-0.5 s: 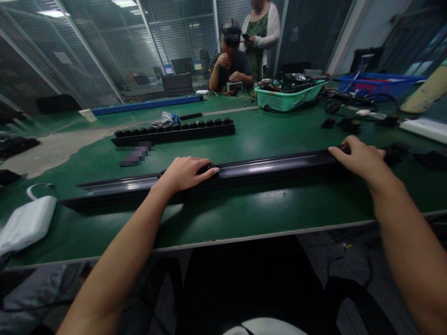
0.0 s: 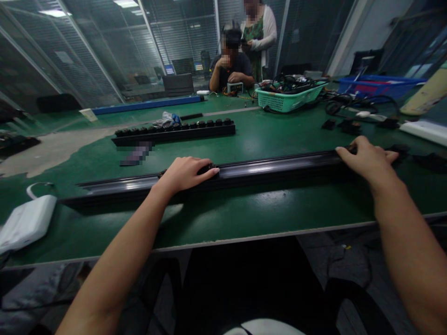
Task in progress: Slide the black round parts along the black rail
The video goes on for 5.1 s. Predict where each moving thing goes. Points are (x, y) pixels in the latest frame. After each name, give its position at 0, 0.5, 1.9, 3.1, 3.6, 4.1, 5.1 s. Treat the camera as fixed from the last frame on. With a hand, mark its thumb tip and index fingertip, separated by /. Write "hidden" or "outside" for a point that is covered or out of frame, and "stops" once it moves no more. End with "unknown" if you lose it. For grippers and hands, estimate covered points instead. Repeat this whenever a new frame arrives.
black round part: (353, 148) (355, 148) (382, 144) (399, 148) hidden hidden hidden
left hand: (217, 172)/(211, 169) (217, 172)/(210, 169) (216, 173)/(210, 170) (216, 173)/(209, 170) (216, 173)/(209, 171) (215, 171)/(207, 172) (205, 161)/(198, 171)
right hand: (336, 148)/(348, 151) (339, 148)/(350, 150) (366, 146)/(376, 146) (376, 153)/(388, 159) unknown

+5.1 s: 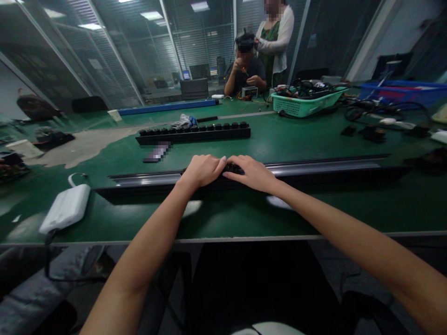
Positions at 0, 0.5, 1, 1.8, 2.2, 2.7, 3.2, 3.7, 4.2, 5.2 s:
black round part: (233, 168) (233, 169) (234, 168) (235, 169) (236, 169) (237, 168) (238, 168) (238, 168) (241, 167) (248, 167)
right hand: (225, 176)/(226, 167) (226, 175)/(226, 168) (226, 175)/(229, 167) (227, 173)/(231, 168) (229, 173)/(233, 168) (230, 172)/(234, 168) (231, 174)/(234, 169) (229, 173)/(235, 171) (233, 171)/(237, 170) (240, 170)/(244, 168)

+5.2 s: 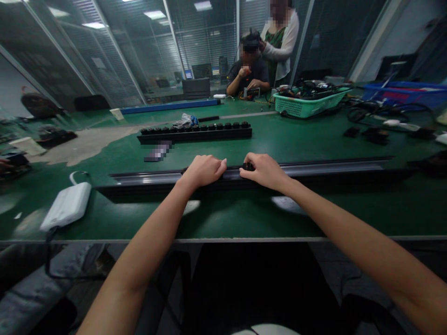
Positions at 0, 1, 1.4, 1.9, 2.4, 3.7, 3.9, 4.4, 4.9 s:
black round part: (249, 167) (251, 167) (254, 166) (256, 166) (258, 166) (264, 165) stops
right hand: (240, 170)/(245, 168) (242, 173)/(249, 168) (245, 172)/(252, 168) (248, 170)/(254, 168) (249, 170)/(256, 168) (255, 168)/(262, 167) stops

